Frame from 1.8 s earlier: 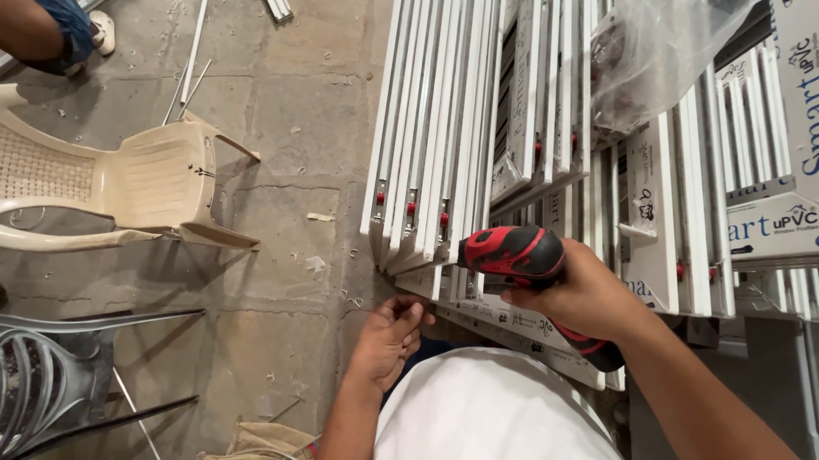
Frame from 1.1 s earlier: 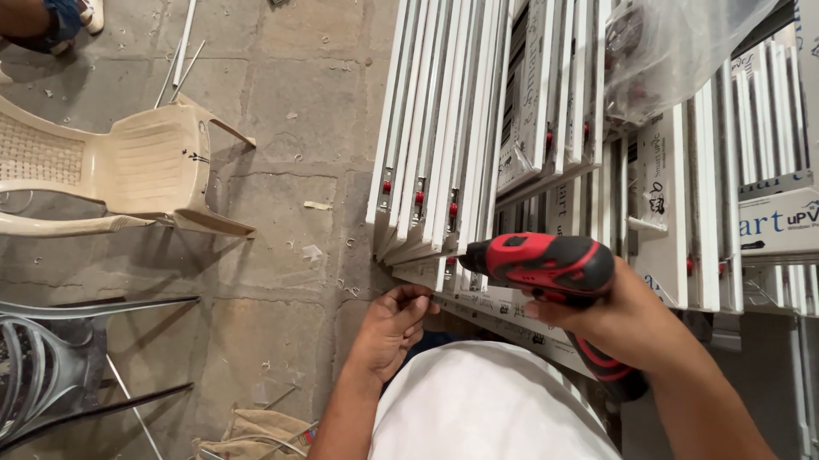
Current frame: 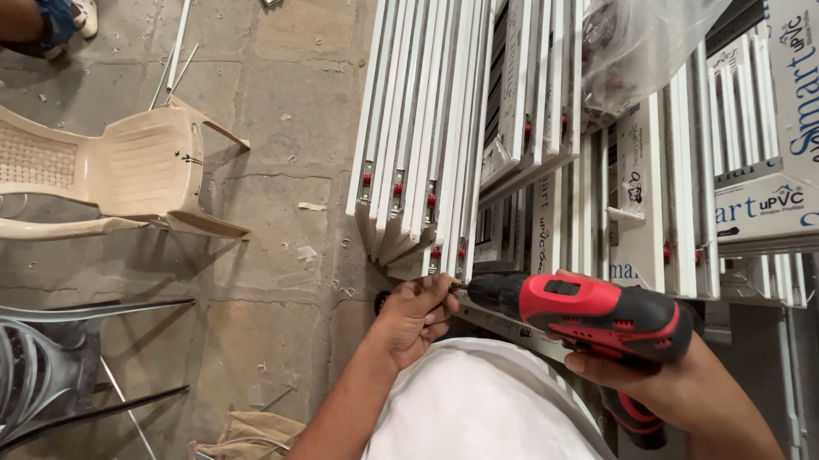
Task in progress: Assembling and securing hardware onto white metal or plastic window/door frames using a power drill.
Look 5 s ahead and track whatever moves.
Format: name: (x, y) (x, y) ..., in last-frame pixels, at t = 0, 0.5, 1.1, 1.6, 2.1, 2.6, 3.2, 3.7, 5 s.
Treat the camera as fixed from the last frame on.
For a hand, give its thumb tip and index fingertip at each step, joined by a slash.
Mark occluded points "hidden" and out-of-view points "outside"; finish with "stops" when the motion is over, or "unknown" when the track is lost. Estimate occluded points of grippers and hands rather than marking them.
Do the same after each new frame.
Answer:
red and black cordless drill: (596, 325) (618, 309) (583, 295) (542, 267) (543, 258) (530, 252) (508, 225) (622, 165) (634, 253)
handful of small dark screws: hidden hidden hidden hidden hidden hidden hidden (421, 238) (435, 252)
left hand: (442, 277)/(450, 288) (410, 275)/(419, 247) (420, 277)/(417, 269) (449, 277)/(455, 261) (455, 273)/(461, 263) (437, 265)/(447, 240) (436, 257)/(444, 234) (416, 215)/(422, 207) (416, 213)/(461, 214)
right hand: (574, 368)/(572, 317) (588, 349)/(599, 307) (559, 331)/(571, 300) (523, 298)/(520, 270) (516, 286)/(519, 258) (522, 286)/(500, 222) (513, 262)/(483, 199) (593, 223)/(575, 146) (664, 267)/(649, 202)

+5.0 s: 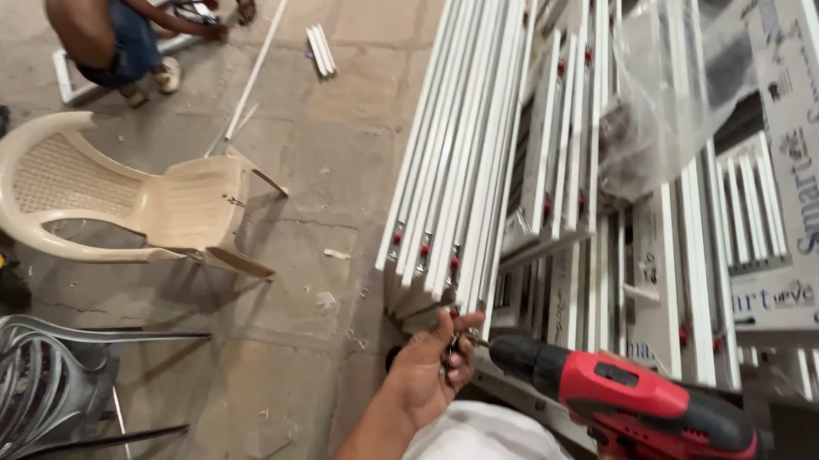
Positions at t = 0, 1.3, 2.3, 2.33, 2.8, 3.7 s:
red and black cordless drill: (627, 402) (626, 328) (583, 269) (580, 269) (555, 276) (534, 268)
handful of small dark screws: (449, 351) (484, 285) (435, 304) (433, 304) (414, 311) (413, 333)
left hand: (442, 311)/(479, 322) (469, 250)/(491, 267) (432, 269)/(440, 286) (431, 268)/(439, 287) (416, 279)/(421, 294) (426, 305)/(435, 316)
right hand: (653, 424)/(645, 358) (598, 367)/(603, 292) (556, 290)/(565, 263) (555, 290)/(561, 263) (534, 305)/(529, 278) (518, 299)/(497, 250)

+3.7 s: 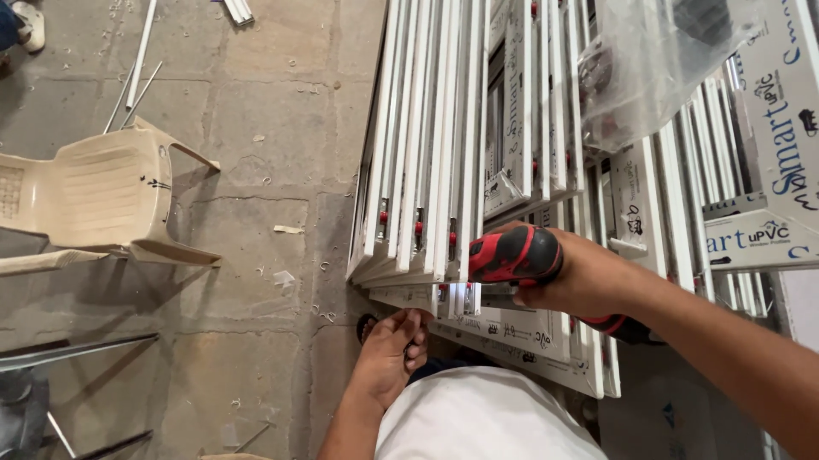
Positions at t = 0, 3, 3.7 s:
red and black cordless drill: (527, 263) hidden (566, 268)
left hand: (416, 314)/(428, 320) (446, 325)/(474, 329) (449, 301)/(472, 306)

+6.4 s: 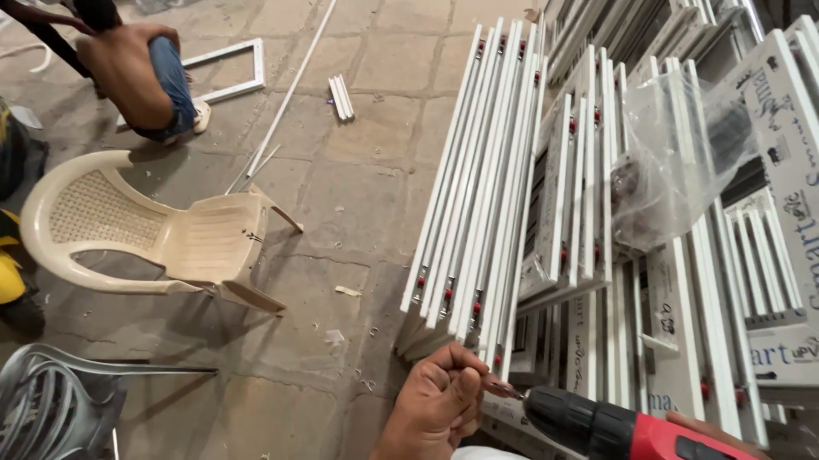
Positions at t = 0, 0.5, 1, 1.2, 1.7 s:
red and black cordless drill: hidden hidden (665, 327) (634, 283) (627, 284)
handful of small dark screws: hidden hidden (440, 384) (414, 396) (391, 393)
left hand: (469, 363)/(480, 373) (449, 346)/(459, 356) (444, 343)/(461, 359) (417, 355)/(427, 367) (390, 353)/(402, 363)

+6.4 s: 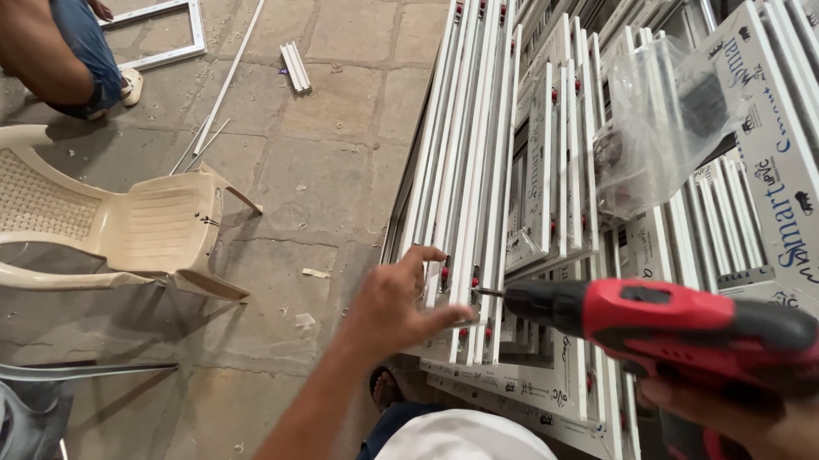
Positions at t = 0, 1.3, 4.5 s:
red and black cordless drill: (678, 330) (523, 325) hidden
left hand: (463, 309)/(440, 267) (444, 323)/(378, 312) outside/(434, 432)
right hand: (685, 377)/(675, 328) (523, 361)/(512, 329) unknown

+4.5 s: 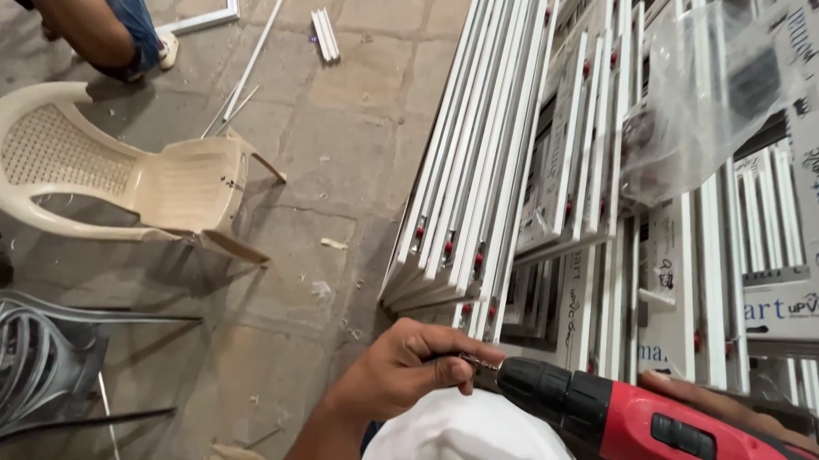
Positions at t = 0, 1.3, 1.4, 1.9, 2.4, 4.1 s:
red and black cordless drill: hidden (652, 363) (650, 356) (611, 315) (578, 303) hidden
handful of small dark screws: hidden hidden hidden (372, 357) (371, 362) (411, 321)
left hand: (466, 369)/(493, 355) (457, 309)/(472, 322) (454, 314)/(467, 327) (374, 330)/(383, 338) (372, 332)/(387, 334) (403, 290)/(427, 290)

